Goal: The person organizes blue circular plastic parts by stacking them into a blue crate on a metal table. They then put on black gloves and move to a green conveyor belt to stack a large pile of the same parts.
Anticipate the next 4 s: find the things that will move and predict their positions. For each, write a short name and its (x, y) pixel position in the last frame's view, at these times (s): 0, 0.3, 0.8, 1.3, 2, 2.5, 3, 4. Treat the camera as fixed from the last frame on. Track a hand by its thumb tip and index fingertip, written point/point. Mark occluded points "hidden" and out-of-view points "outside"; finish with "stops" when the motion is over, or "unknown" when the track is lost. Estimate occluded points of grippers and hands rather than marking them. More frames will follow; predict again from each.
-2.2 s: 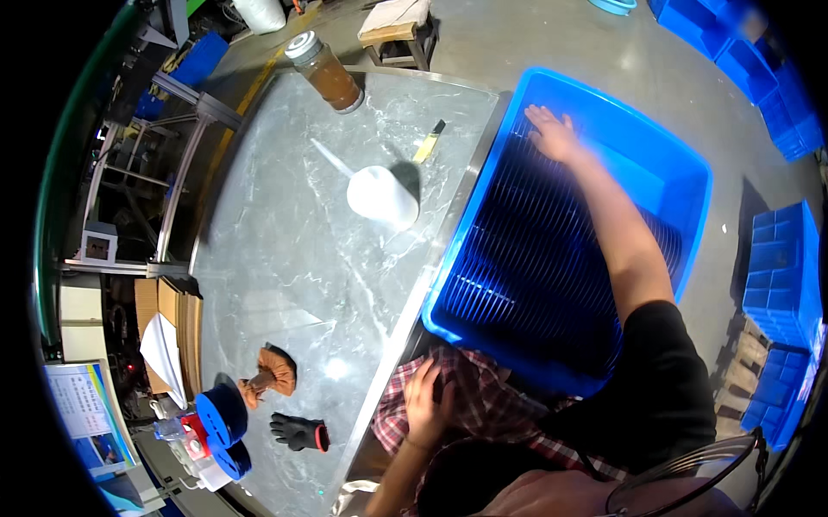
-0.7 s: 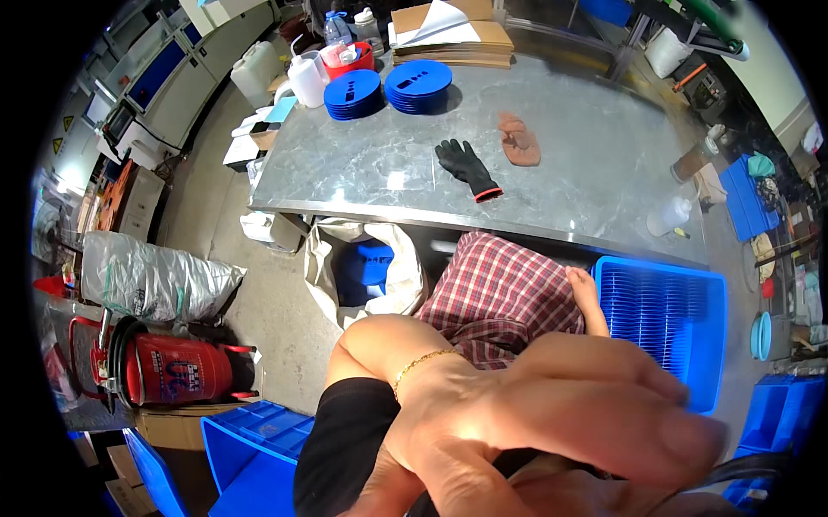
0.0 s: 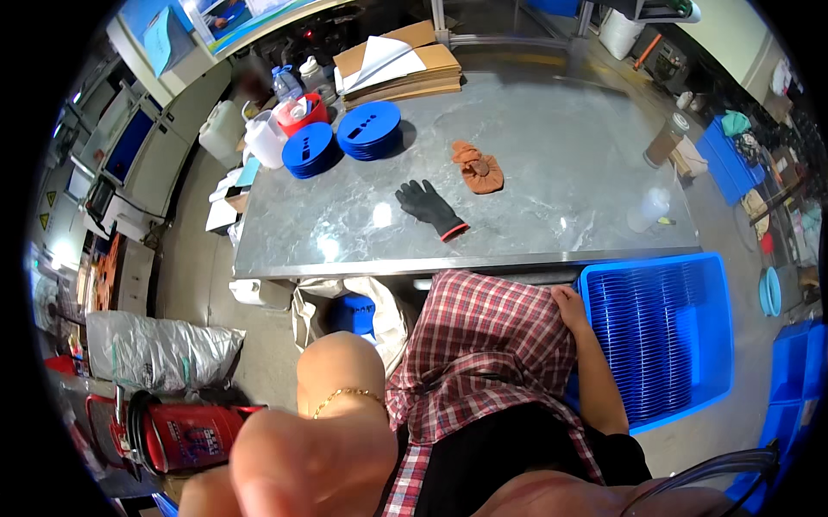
right hand: (554, 289)/(553, 290) (553, 290)/(553, 291) (555, 291)/(554, 291) (554, 290)/(554, 291) (555, 292)/(555, 293) (559, 290)/(558, 291) (550, 305)/(559, 290) (570, 323)/(566, 327)

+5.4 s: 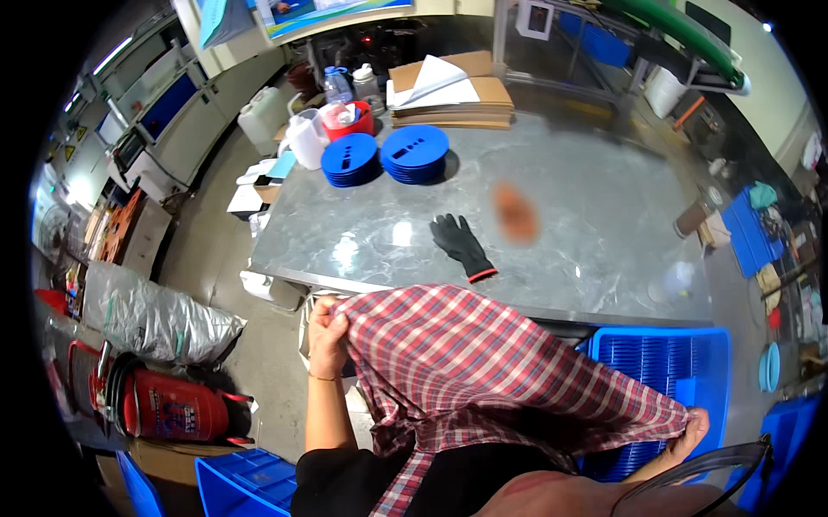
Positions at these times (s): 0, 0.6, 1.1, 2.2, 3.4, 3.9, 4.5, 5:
black glove with red cuff: (462, 246) (462, 246) (462, 246) (465, 246) (639, 330) (684, 303) stops
left hand: (345, 315)/(340, 310) (384, 318)/(370, 300) (447, 345)/(444, 354) (495, 250)/(481, 234) (531, 342)/(537, 321) (494, 345)/(498, 332) (500, 324)/(498, 304) (425, 208)/(416, 202)
right hand: (694, 420)/(687, 416) (608, 387)/(614, 373) (577, 392)/(556, 395) (581, 353)/(588, 346) (658, 345)/(654, 341) (663, 323)/(676, 311) (561, 371)/(565, 359) (558, 364)/(565, 353)

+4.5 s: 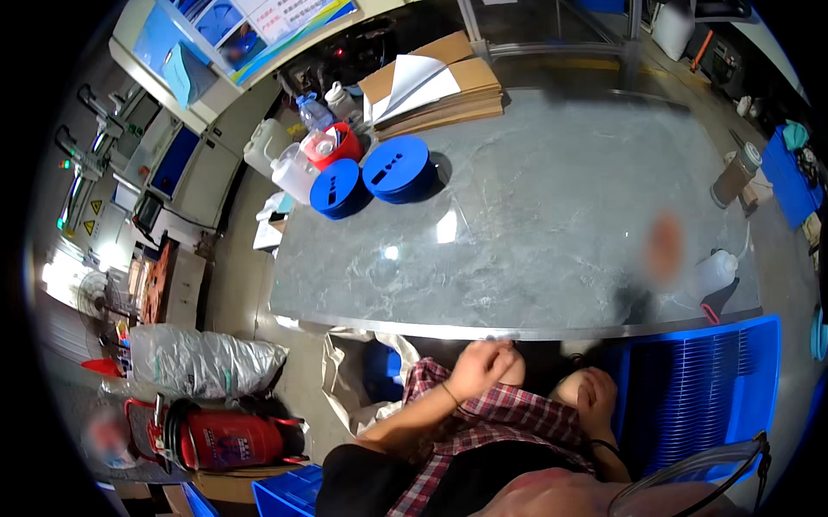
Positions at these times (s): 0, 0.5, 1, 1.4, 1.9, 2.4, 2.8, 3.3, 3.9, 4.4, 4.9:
stack of blue plastic discs: (399, 169) (399, 169) (402, 169) (403, 165) (419, 175) (459, 202) (473, 211) (532, 246) (670, 352) (750, 420) (740, 396)
left hand: (506, 351)/(502, 328) (414, 231)/(406, 224) (409, 204)/(403, 201) (408, 202)/(387, 200) (415, 214)/(405, 201) (434, 241)/(433, 225) (419, 202)/(439, 210) (502, 285)/(477, 232) (622, 390)/(641, 333) (717, 447)/(743, 414) (714, 432)/(731, 391)
right hand: (582, 388)/(587, 375) (581, 379)/(589, 365) (586, 383)/(595, 369) (586, 385)/(594, 370) (582, 381)/(589, 368) (531, 238)/(552, 215) (494, 183)/(502, 184) (595, 233)/(565, 216) (698, 348)/(696, 323) (753, 421)/(749, 407) (753, 399)/(746, 389)

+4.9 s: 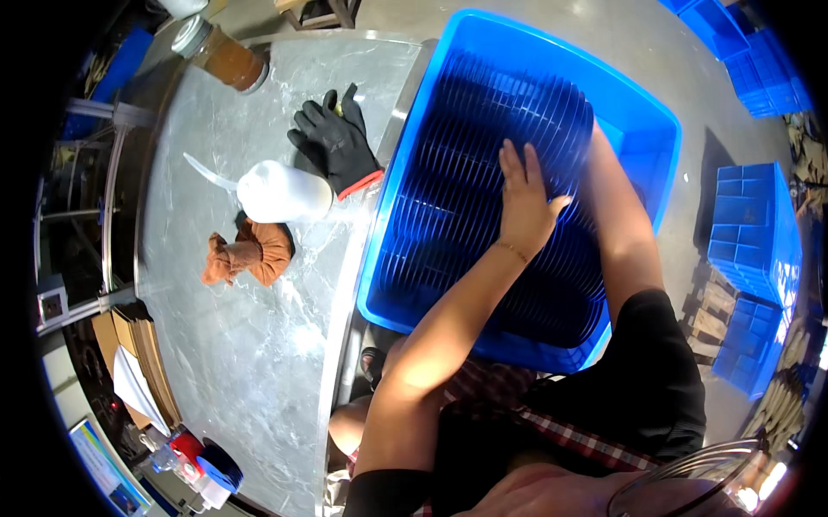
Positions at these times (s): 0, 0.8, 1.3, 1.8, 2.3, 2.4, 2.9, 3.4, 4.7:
stack of blue plastic discs: (220, 468) (220, 468) (220, 468) (220, 468) (221, 462) (221, 459) (220, 426) (233, 418) (641, 186)
left hand: (569, 199)/(523, 147) (299, 434)/(290, 428) (261, 461)/(260, 461) (247, 458)/(248, 462) (248, 457)/(245, 458) (247, 455)/(243, 455) (238, 432)/(235, 425) (236, 423)/(238, 404) (628, 256)/(634, 206)
right hand: (570, 80)/(549, 86) (570, 110)/(562, 104) (407, 363)/(398, 360) (385, 375)/(379, 377) (390, 373)/(383, 373) (389, 373)/(381, 373) (206, 397)/(200, 368) (223, 356)/(231, 348) (638, 145)/(609, 132)

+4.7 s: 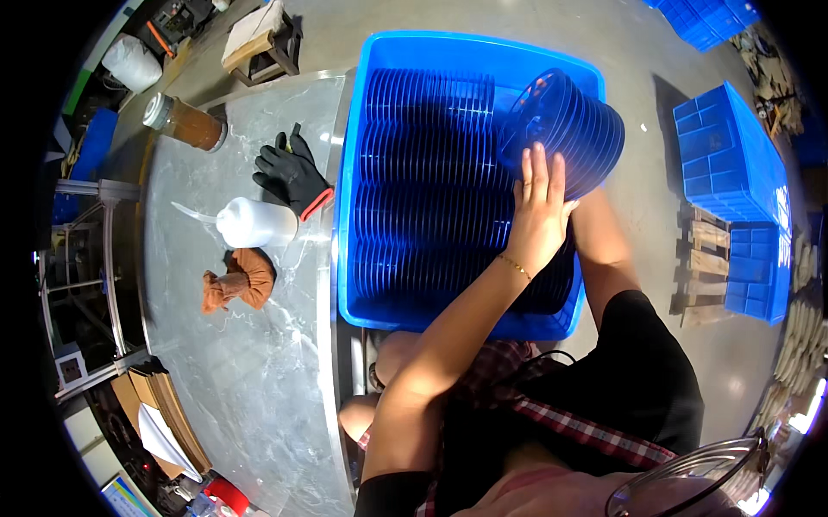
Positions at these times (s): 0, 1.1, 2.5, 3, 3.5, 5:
left hand: (570, 202)/(556, 154) (356, 404)/(340, 397) unknown
right hand: (563, 103)/(534, 100) (536, 128)/(522, 127) (414, 383)/(387, 373) stops

